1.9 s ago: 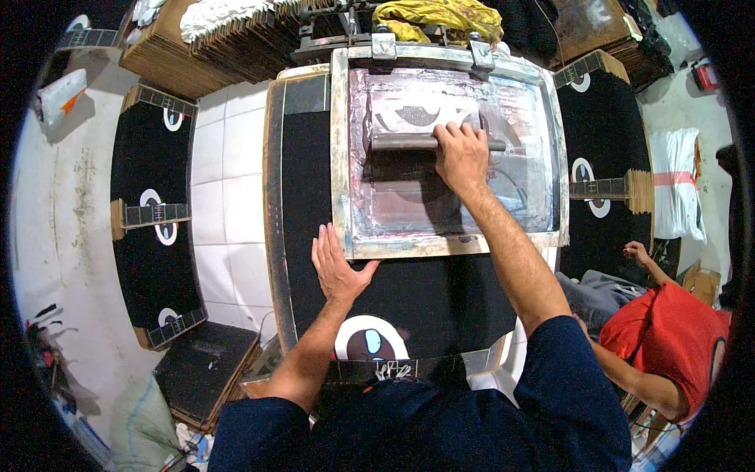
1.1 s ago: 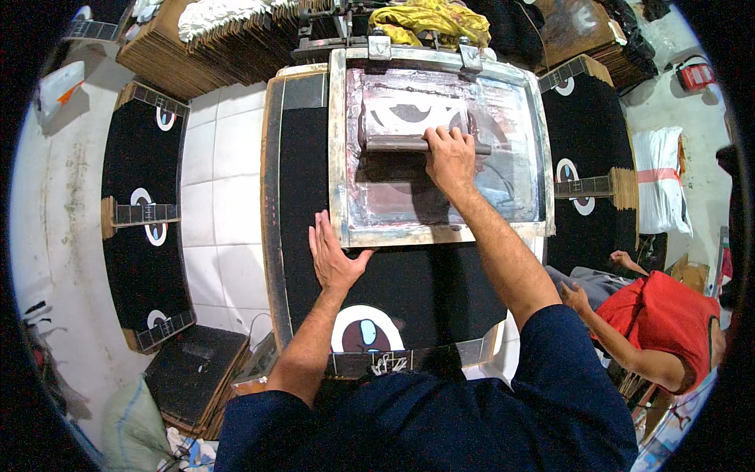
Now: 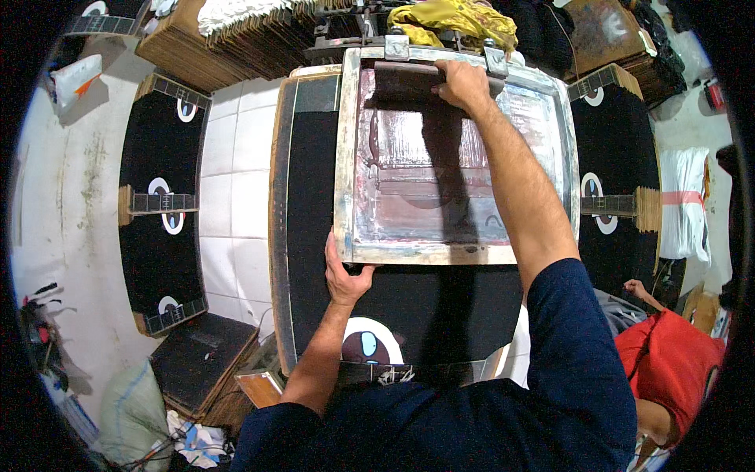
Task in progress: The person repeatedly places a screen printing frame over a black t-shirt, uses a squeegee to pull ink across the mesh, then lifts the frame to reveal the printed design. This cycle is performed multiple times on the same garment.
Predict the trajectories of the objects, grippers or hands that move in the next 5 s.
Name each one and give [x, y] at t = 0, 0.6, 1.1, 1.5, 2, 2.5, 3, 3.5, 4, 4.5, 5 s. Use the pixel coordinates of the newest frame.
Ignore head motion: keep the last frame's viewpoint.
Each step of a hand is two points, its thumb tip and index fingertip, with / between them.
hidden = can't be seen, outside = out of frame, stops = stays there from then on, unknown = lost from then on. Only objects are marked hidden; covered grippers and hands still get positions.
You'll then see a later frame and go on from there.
squeegee: [439, 78] [450, 181] [515, 14] outside outside hidden outside outside outside outside hidden
screen printing frame: [455, 159] [462, 166] [497, 121] [508, 40] [485, 9] [484, 5] [524, 23] [518, 16] [531, 25] [532, 39] [560, 37]
board with black t-shirt: hidden hidden hidden hidden [321, 261] [303, 271] [210, 292] [336, 272] [349, 235] [412, 244] [396, 257]
left hand: [373, 259]/[329, 234] [378, 252]/[330, 222] [343, 191]/[256, 134] [295, 297]/[301, 301] [319, 334]/[317, 326] [275, 320]/[275, 321] [160, 342]/[160, 343] [473, 387]/[483, 376] [259, 330]/[260, 336] [274, 309]/[287, 325] [300, 337]/[286, 331]
right hand: [436, 91]/[439, 72] [454, 199]/[452, 173] [552, 78]/[558, 22] outside unknown

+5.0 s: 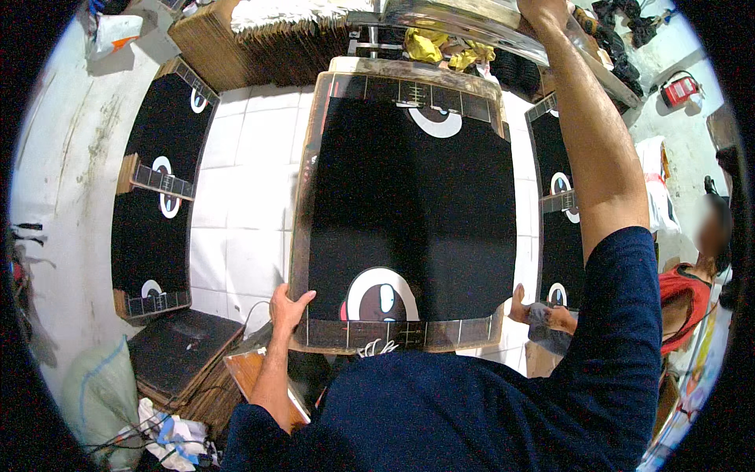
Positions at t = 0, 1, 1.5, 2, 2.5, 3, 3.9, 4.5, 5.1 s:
squeegee: hidden hidden [510, 1] [454, 125] [439, 75] [442, 91] [446, 121] [444, 104] [441, 132]
screen printing frame: [519, 33] [531, 41] [523, 46] [462, 127] [452, 130] [452, 131] [454, 127] stops
board with black t-shirt: [407, 210] [409, 201] [417, 194] stops
left hand: [312, 291]/[295, 289] [313, 271]/[286, 261] [343, 217]/[307, 201] [359, 175]/[361, 184] [392, 208]/[361, 170] [394, 209]/[363, 171] [395, 201]/[365, 165] stops
right hand: outside outside outside [455, 139]/[456, 117] [438, 83]/[442, 71] [446, 99]/[445, 84] [452, 126]/[452, 113] [449, 110]/[449, 93] [452, 142]/[448, 125]

